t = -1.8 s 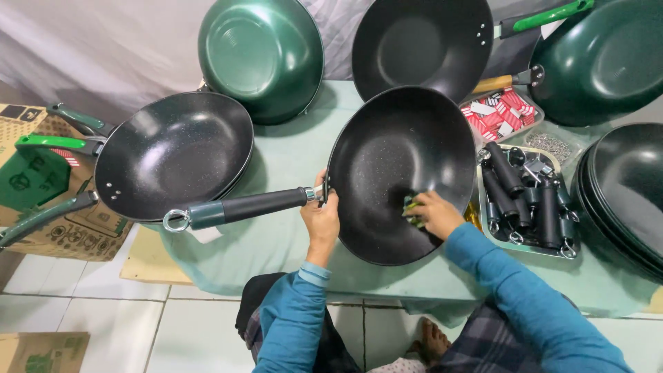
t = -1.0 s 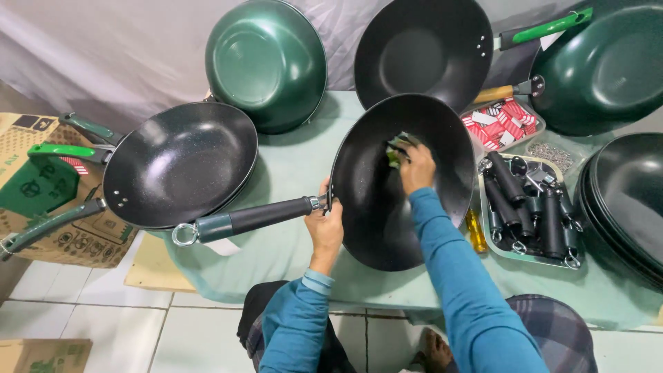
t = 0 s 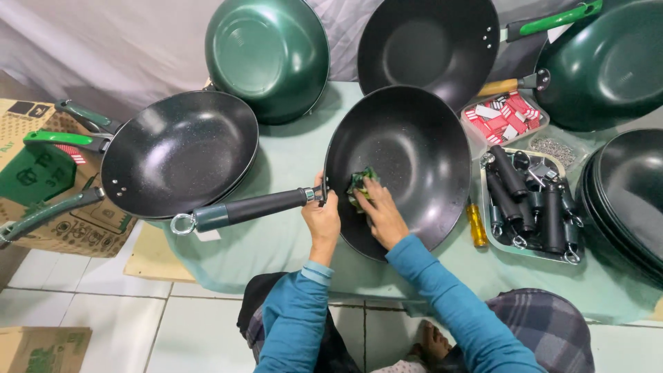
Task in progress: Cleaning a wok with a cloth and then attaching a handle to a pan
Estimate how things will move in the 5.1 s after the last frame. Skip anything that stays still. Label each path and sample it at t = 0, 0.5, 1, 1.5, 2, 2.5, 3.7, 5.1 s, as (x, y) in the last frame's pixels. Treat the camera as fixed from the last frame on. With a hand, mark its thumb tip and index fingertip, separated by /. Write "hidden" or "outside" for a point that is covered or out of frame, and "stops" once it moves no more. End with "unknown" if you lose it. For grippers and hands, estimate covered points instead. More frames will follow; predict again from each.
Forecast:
black wok with black and dark green handle: (398, 172) (400, 170) (394, 169) (374, 168) (378, 168) (384, 167) (200, 124) (206, 146)
green patterned cloth: (360, 186) (426, 167) (341, 212) (439, 184) (464, 208) (453, 219) stops
left hand: (332, 193)/(322, 174) (333, 195)/(325, 176) (324, 193)/(317, 176) (308, 188)/(299, 171) (308, 191)/(298, 173) (308, 191)/(297, 172) (72, 179)/(76, 185) (109, 194)/(92, 194)
right hand: (373, 213)/(354, 190) (418, 179)/(419, 165) (348, 237)/(331, 209) (427, 205)/(424, 191) (452, 230)/(455, 209) (423, 222)/(446, 206) (246, 151)/(245, 127) (231, 156)/(243, 144)

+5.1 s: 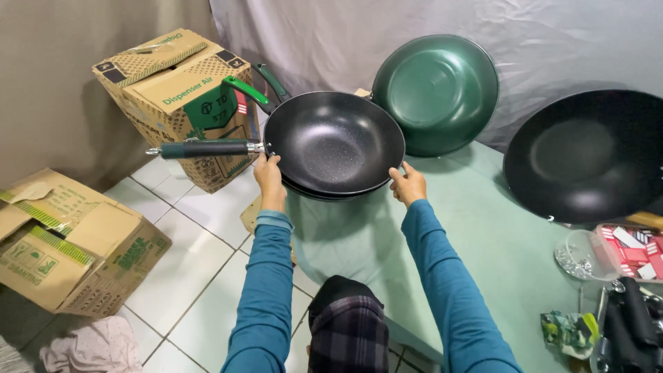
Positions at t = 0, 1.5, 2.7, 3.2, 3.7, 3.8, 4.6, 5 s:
green handleless wok with black interior: hidden outside outside outside outside outside (596, 308) (636, 318)
left hand: (278, 153)/(263, 146) outside outside outside (590, 292)/(587, 276) (528, 278)/(524, 264) (454, 284)/(447, 271) (490, 292)/(461, 252)
right hand: (390, 170)/(399, 163) outside outside outside (643, 364)/(632, 343) (580, 353)/(570, 332) (487, 336)/(476, 319) (498, 336)/(486, 321)

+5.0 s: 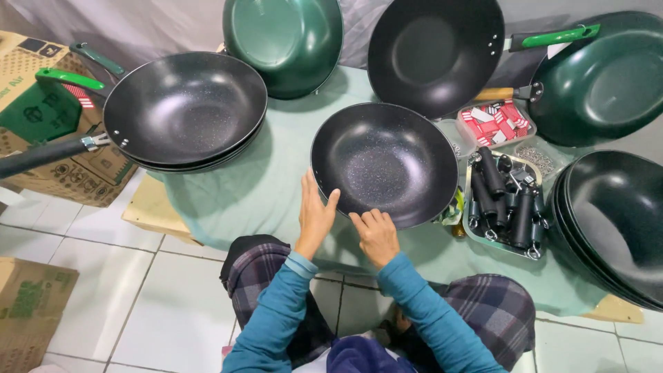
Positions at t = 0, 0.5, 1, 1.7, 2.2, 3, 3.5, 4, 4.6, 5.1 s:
green handleless wok with black interior: (383, 166) (390, 155) (380, 129) (361, 135) (350, 152) (363, 148) (362, 143) (358, 143) (361, 140) (364, 144)
left hand: (337, 191)/(310, 168) (373, 208)/(363, 201) (378, 168)/(370, 180) (315, 158)/(327, 159) (299, 177)/(310, 173) (334, 181)/(338, 184) (358, 186)/(365, 186) (346, 186)/(352, 185) stops
right hand: (362, 224)/(352, 216) (392, 205)/(384, 204) (391, 188)/(413, 160) (358, 213)/(380, 181) (373, 212)/(382, 188) (389, 201)/(419, 186) (391, 195)/(421, 180) (404, 196)/(416, 172) (512, 172)/(512, 166) (511, 169)/(513, 167)

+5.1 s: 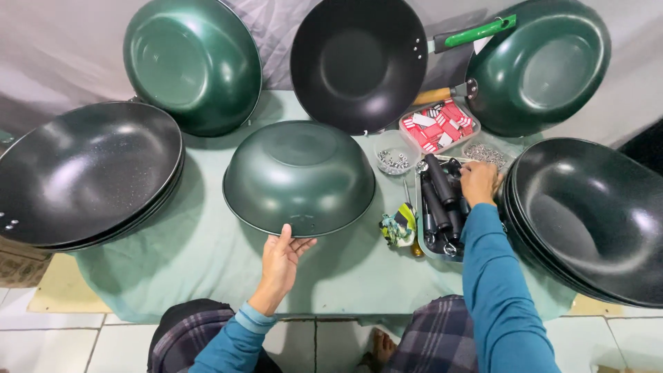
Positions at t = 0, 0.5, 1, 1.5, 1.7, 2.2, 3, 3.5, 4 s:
green handleless wok with black interior: (299, 177) (299, 177) (293, 179) (290, 180) (285, 181) (292, 176) (281, 182) stops
silver metal handle bracket: hidden hidden (464, 160) (321, 218) (301, 230) (301, 238) (288, 239) stops
left hand: (287, 227)/(293, 223) (287, 227)/(291, 222) (286, 226)/(301, 227) (286, 223)/(299, 225) (283, 221)/(296, 226) (301, 227)/(305, 230) (289, 224)/(293, 226) (296, 226)/(299, 228) (291, 228)/(294, 233)
right hand: (461, 170)/(463, 167) (474, 160)/(477, 162) (488, 152)/(488, 148) (333, 205)/(326, 196) (314, 215)/(307, 204) (307, 221)/(298, 214) (287, 256)/(279, 246) (292, 250)/(283, 245) (292, 249)/(284, 243)

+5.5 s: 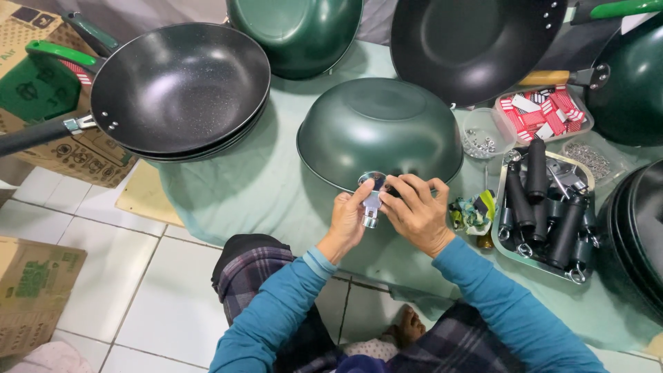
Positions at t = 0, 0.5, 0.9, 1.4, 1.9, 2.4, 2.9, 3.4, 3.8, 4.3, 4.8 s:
left hand: (375, 180)/(376, 196) (366, 187)/(363, 201) (367, 188)/(360, 202) (378, 183)/(378, 191) (378, 188)/(378, 189) (376, 187)/(379, 190) (374, 191)/(375, 187) (377, 195)/(377, 192) stops
right hand: (378, 203)/(382, 195) (381, 203)/(384, 193) (381, 204)/(383, 194) (381, 203)/(384, 195) (381, 204)/(384, 196) (414, 190)/(400, 187) (499, 141)/(486, 140) (474, 143)/(471, 134) (470, 147)/(471, 142) (475, 147)/(477, 145) (471, 143)/(469, 139)

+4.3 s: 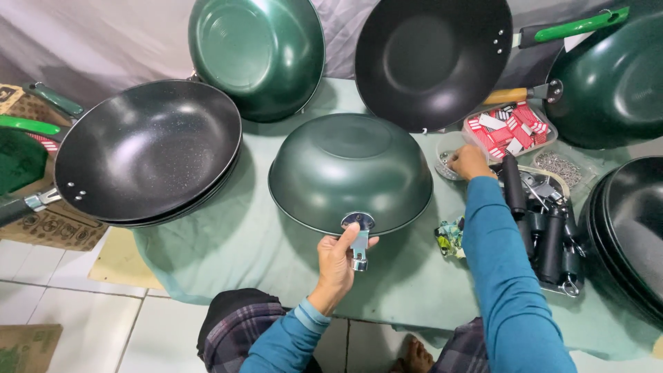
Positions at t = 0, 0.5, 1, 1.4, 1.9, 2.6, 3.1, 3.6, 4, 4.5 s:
small silver screw: hidden hidden hidden hidden hidden (449, 157) (423, 198) (396, 240) hidden hidden
right hand: (449, 165)/(450, 163) (444, 162)/(442, 158) (449, 167)/(445, 162) (460, 157)/(461, 154) (460, 155)/(460, 156) (453, 155)/(457, 153) (419, 255)/(423, 255) (402, 246)/(398, 239) (369, 226)/(367, 212) (366, 214)/(367, 204)

